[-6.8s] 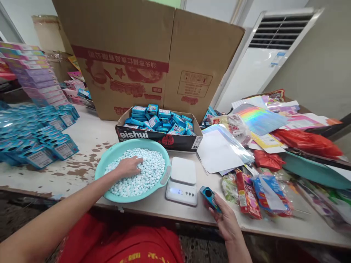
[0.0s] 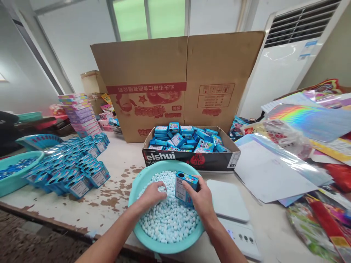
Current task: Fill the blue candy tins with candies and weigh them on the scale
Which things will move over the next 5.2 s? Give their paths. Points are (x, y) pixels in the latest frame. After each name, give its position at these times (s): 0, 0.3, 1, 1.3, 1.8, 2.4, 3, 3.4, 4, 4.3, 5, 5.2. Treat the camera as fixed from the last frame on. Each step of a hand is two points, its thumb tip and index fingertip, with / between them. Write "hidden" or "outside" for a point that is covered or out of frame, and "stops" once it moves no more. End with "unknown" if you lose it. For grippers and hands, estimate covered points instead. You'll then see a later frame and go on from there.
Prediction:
blue candy tin: (186, 188) (181, 189) (174, 197) (177, 195) (176, 195) (181, 188) (172, 193) (172, 191) (174, 189) (174, 192) (219, 181) (233, 185)
handful of pale candies: (162, 189) (155, 178) (164, 180) (168, 180) (172, 180) (166, 179) (161, 178) (164, 178) (167, 176) hidden hidden hidden
left hand: (165, 196)/(166, 192) (158, 164)/(157, 166) (168, 161)/(165, 165) (172, 162)/(169, 166) (175, 165)/(173, 167) (176, 208)/(176, 198) (162, 159)/(160, 165) (164, 158)/(163, 168) (171, 160)/(168, 167) (174, 160)/(170, 167) (169, 181)/(168, 179) (172, 153)/(172, 152)
right hand: (185, 182)/(189, 177) (177, 187)/(182, 180) (168, 195)/(172, 188) (170, 195)/(173, 186) (171, 196)/(175, 188) (178, 187)/(183, 179) (169, 193)/(171, 186) (167, 193)/(171, 185) (169, 191)/(173, 184) (169, 193)/(173, 185) (218, 178)/(222, 172) (233, 177)/(239, 177)

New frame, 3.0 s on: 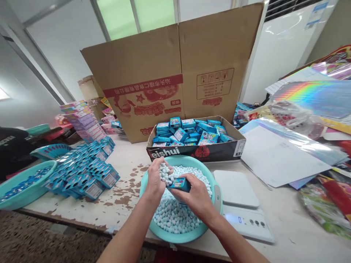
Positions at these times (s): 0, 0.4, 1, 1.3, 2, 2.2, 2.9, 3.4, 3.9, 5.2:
blue candy tin: (179, 186) (178, 185) (180, 183) (181, 185) (224, 171) (239, 173) (237, 175) stops
blue candy tin: hidden hidden hidden hidden hidden hidden (178, 123) (209, 186) (208, 189) (181, 182)
left hand: (165, 155)/(163, 161) (167, 154)/(167, 164) (174, 156)/(172, 162) (177, 155)/(173, 163) (174, 176)/(174, 174) (175, 148)/(175, 147) (184, 128)/(183, 124) (198, 189)/(196, 179) unknown
right hand: (175, 187)/(177, 180) (174, 187)/(177, 180) (176, 185)/(178, 179) (176, 188)/(178, 180) (222, 168)/(227, 162) (238, 165)/(244, 164) (280, 199)/(284, 194) (209, 175)/(209, 164) (207, 183)/(207, 167) (177, 180)/(180, 173)

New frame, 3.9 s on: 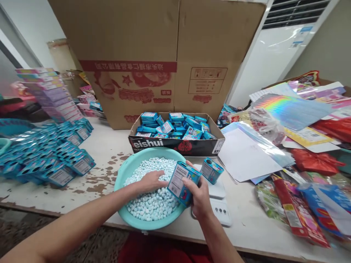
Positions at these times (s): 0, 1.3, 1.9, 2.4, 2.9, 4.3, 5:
blue candy tin: (184, 183) (161, 176) (162, 177) (162, 174) (172, 170) (162, 172) (163, 171)
handful of pale candies: hidden (148, 162) (151, 164) hidden hidden (154, 156) (153, 159)
right hand: (183, 177)/(187, 162) (155, 172)/(159, 166) (157, 174)/(161, 167) (159, 173)/(163, 166) (169, 167)/(175, 159) (157, 170)/(161, 163) (159, 170)/(163, 163)

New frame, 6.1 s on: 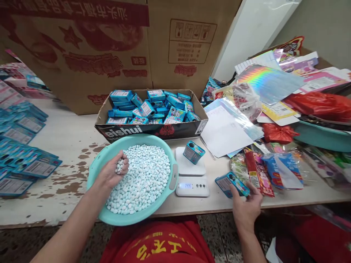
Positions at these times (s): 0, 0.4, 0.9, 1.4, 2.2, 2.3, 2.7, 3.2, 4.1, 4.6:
blue candy tin: (194, 153) (193, 153) (143, 170) (176, 164) (194, 158) (194, 158) (194, 158) (178, 134) (101, 160) (70, 170)
blue candy tin: (231, 186) (232, 187) (232, 187) (232, 187) (232, 187) (232, 187) (232, 187) (222, 170) (192, 155) (192, 155)
left hand: (124, 153)/(125, 157) (125, 151)/(126, 159) (120, 135)/(123, 152) (133, 154)/(133, 158) (144, 169)/(144, 165) (149, 167)/(148, 163) (186, 151)/(187, 143) (175, 142)/(175, 129) (109, 115)/(108, 102) (123, 109)/(118, 100)
right hand: (232, 184)/(249, 183) (191, 153)/(197, 149) (144, 174)/(147, 166) (176, 167)/(180, 160) (240, 179)/(249, 174) (247, 184)/(257, 180) (252, 191)/(259, 189) (219, 170)/(226, 168) (230, 170)/(234, 165) (227, 176)/(230, 173)

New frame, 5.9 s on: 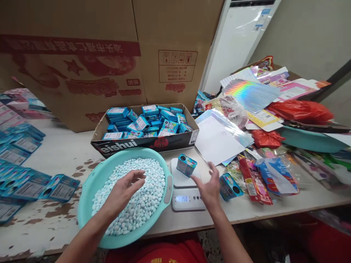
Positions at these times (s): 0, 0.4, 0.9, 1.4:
blue candy tin: (186, 165) (154, 167) (154, 169) (150, 172)
left hand: (145, 180)/(146, 173) (127, 164)/(138, 163) (128, 166)/(133, 164) (128, 165)/(131, 164)
right hand: (196, 174)/(209, 165) (160, 171)/(157, 164) (153, 174)/(155, 165) (151, 176)/(155, 166)

